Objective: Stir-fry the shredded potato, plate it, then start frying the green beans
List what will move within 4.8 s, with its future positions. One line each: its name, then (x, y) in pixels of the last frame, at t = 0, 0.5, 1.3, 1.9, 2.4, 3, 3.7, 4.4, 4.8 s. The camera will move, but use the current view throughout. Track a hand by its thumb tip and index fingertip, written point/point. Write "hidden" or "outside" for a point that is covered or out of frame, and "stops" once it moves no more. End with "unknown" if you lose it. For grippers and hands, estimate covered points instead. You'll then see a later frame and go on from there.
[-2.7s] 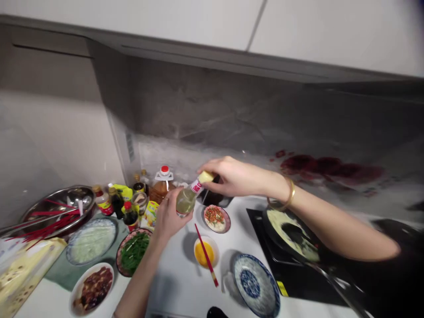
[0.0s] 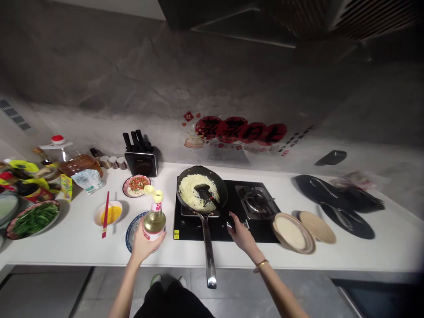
black spatula with red band: (215, 203) (214, 201) (221, 188) (214, 189) (229, 211) (224, 199) (230, 206) (211, 199) (226, 197)
left hand: (162, 231)/(152, 216) (164, 230)/(153, 216) (163, 229)/(153, 214) (162, 228)/(151, 213) (163, 224)/(152, 210) stops
right hand: (231, 225)/(230, 215) (230, 211)/(221, 203) (231, 198)/(228, 193) (218, 197)/(216, 191) (250, 212)/(241, 209) (238, 204)/(230, 200) (250, 205)/(241, 203) (226, 205)/(219, 200) (246, 203)/(236, 201)

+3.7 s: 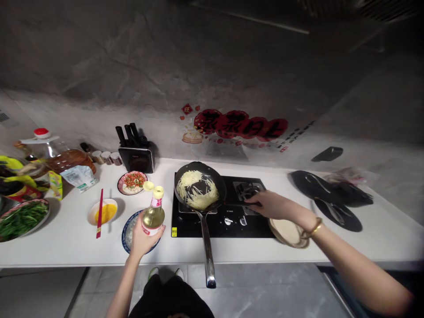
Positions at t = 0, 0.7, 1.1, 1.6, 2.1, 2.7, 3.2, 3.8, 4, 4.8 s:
black spatula with red band: (229, 203) (210, 196) (226, 195) (210, 187) (211, 199) (234, 205) (210, 192) (221, 187) (234, 194) (218, 191)
right hand: (251, 204)/(241, 202) (226, 204)/(218, 198) (246, 202)/(236, 199) (221, 196)/(215, 190) (233, 209)/(224, 202) (254, 204)/(247, 201) (224, 199)/(219, 194) (230, 197)/(228, 193) (255, 199)/(248, 199) (239, 201)/(232, 195)

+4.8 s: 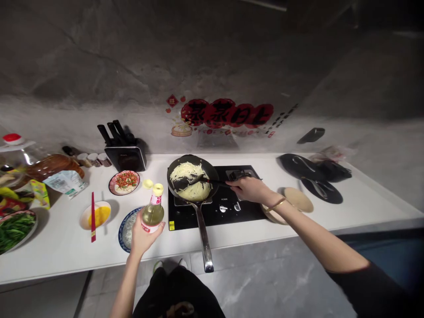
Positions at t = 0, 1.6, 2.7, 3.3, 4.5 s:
black spatula with red band: (211, 181) (209, 192) (205, 173) (209, 173) (198, 179)
right hand: (231, 188)/(224, 183) (229, 199)/(227, 201) (214, 180)/(212, 178) (215, 182)/(211, 179) (209, 185)/(205, 181)

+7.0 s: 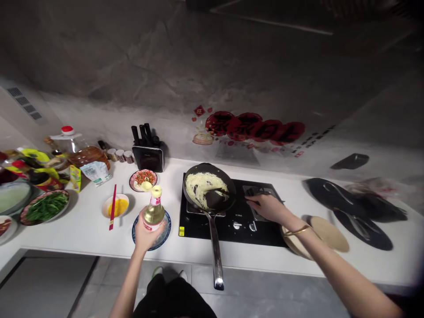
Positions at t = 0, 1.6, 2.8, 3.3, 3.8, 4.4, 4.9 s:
clear vinegar bottle with yellow cap: (153, 213) (169, 207) (177, 191) stops
left hand: (163, 221)/(150, 208) (172, 216)/(165, 199) (171, 197)/(171, 181) (172, 195)/(172, 180) (171, 194)/(172, 179) stops

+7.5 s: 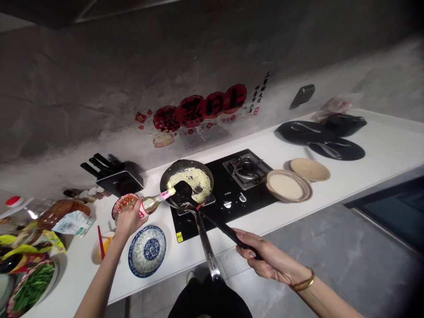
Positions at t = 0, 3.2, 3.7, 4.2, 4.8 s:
clear vinegar bottle with yellow cap: (150, 204) (60, 243) (61, 245) (72, 247) (72, 247)
black spatula with red band: (202, 210) hidden hidden (185, 197) (208, 184)
left hand: (145, 214)/(142, 198) (51, 241)/(36, 241) (50, 241)/(50, 234) (198, 240)/(204, 250) (202, 235)/(214, 249)

